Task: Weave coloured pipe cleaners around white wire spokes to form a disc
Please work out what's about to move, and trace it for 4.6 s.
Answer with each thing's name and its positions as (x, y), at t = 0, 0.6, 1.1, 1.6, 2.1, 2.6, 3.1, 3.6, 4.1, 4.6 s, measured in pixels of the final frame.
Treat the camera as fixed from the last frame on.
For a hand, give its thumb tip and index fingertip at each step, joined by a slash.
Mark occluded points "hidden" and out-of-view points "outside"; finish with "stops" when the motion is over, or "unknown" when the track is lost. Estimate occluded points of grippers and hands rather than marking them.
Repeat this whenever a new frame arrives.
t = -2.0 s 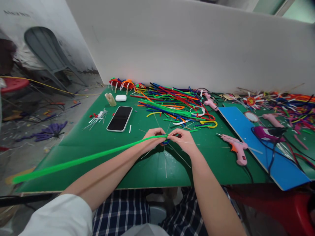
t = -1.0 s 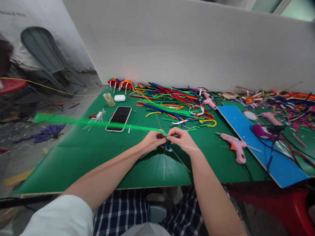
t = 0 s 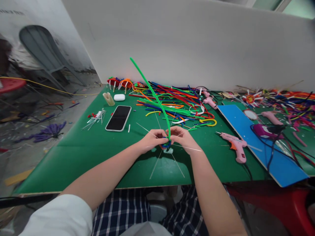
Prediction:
long green pipe cleaner: (155, 94) (186, 112) (183, 123) (190, 128) (201, 130) (206, 150) (211, 163) (227, 161) (214, 151) (224, 168)
woven disc with white wire spokes: (167, 144) (165, 149) (164, 142) (163, 141) (163, 138) (162, 134) stops
left hand: (169, 139)/(166, 140) (169, 147)/(167, 146) (167, 139)/(164, 139) (167, 139)/(165, 139) (165, 133)/(163, 135) (164, 129)/(161, 131) stops
right hand: (170, 138)/(168, 132) (173, 134)/(172, 134) (175, 130)/(175, 131) (168, 138)/(167, 136) (168, 134)/(168, 133) stops

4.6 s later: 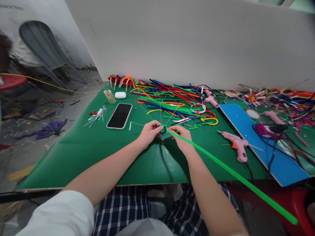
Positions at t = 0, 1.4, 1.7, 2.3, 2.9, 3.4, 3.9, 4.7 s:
long green pipe cleaner: (225, 167) (154, 178) (155, 178) (154, 178) (152, 180) (154, 179) (175, 179) (170, 180)
left hand: (165, 127)/(162, 128) (166, 127)/(166, 127) stops

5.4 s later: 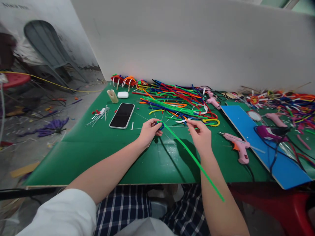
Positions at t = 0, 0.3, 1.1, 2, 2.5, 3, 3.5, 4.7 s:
long green pipe cleaner: (195, 160) (190, 161) (192, 165) (219, 151) (229, 126) (226, 124) (209, 125) (200, 127)
woven disc with white wire spokes: (161, 126) (160, 125) (160, 125) (162, 128) (166, 135) (168, 139) stops
left hand: (163, 123)/(161, 122) (161, 122)/(159, 121) (165, 124)/(164, 121) (167, 128)/(167, 125) (172, 137)/(172, 135) (174, 141)/(174, 140) stops
right hand: (188, 126)/(184, 123) (179, 139)/(172, 132) (173, 134)/(169, 128) (170, 136)/(166, 134) (192, 130)/(188, 128) (208, 126)/(206, 125) (197, 128)/(198, 129) (176, 139)/(175, 138)

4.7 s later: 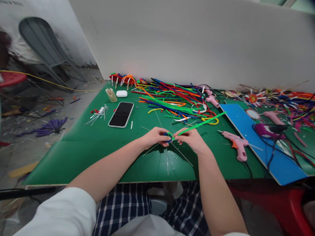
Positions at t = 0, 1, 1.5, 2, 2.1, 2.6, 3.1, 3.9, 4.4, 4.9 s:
long green pipe cleaner: (199, 125) (199, 127) (207, 132) (214, 148) (215, 148) (208, 161) (218, 151) (212, 144) stops
woven disc with white wire spokes: (168, 137) (168, 133) (167, 131) (165, 129) (165, 128) (163, 128) (171, 129) (168, 135) stops
left hand: (172, 139)/(172, 138) (171, 133)/(170, 130) (169, 131)/(169, 128) (168, 128)/(167, 124) (168, 128)/(167, 123) (168, 126)/(167, 123) (167, 136)/(173, 124) (171, 131)/(168, 130) stops
right hand: (175, 138)/(175, 136) (173, 129)/(173, 131) (173, 129)/(173, 129) (171, 130)/(171, 131) (171, 130)/(170, 131) (170, 130)/(168, 130) (177, 126)/(176, 126) (172, 129)/(171, 129) stops

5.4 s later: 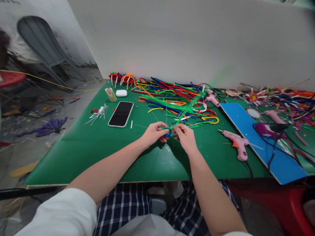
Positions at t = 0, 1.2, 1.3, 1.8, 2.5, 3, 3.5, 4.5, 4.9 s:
long green pipe cleaner: (199, 97) (131, 160) (141, 168) (130, 146) (127, 139) (126, 147) (220, 127) (190, 118) (189, 121)
woven disc with white wire spokes: (168, 134) (169, 136) (169, 135) (169, 136) (167, 134) (165, 140) (169, 143) (168, 140) (166, 137)
left hand: (171, 130)/(168, 129) (172, 132)/(168, 130) (172, 131)/(168, 130) (172, 133)/(167, 131) (171, 132)/(167, 130) (168, 139)/(168, 138) (172, 141)/(172, 140) (171, 138)/(172, 138) (169, 134)/(169, 136)
right hand: (175, 127)/(172, 129) (171, 131)/(171, 130) (171, 131)/(171, 130) (171, 131)/(171, 132) (194, 121)/(191, 120) (165, 140)/(162, 137) (192, 130)/(190, 129) (177, 127)/(177, 127) (171, 130)/(171, 129)

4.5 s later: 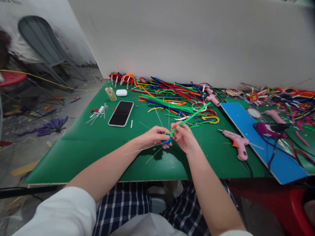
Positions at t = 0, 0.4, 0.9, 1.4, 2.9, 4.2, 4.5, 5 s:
long green pipe cleaner: (190, 117) (189, 120) (198, 126) (203, 138) (213, 141) (215, 151) (213, 155) (211, 159)
woven disc with white wire spokes: (168, 139) (166, 136) (165, 130) (165, 128) (168, 132) (171, 125) (171, 125) (168, 125)
left hand: (171, 137)/(172, 138) (169, 134)/(169, 135) (168, 126)/(167, 127) (167, 124)/(166, 125) (169, 127)/(172, 126) (169, 129)/(168, 130) (168, 128)/(167, 131) (166, 127)/(163, 133)
right hand: (177, 126)/(176, 126) (171, 130)/(171, 128) (171, 127)/(170, 126) (170, 126)/(169, 126) (173, 127)/(171, 127) (178, 122)/(178, 123) (178, 123)/(177, 124) (175, 125)/(173, 126)

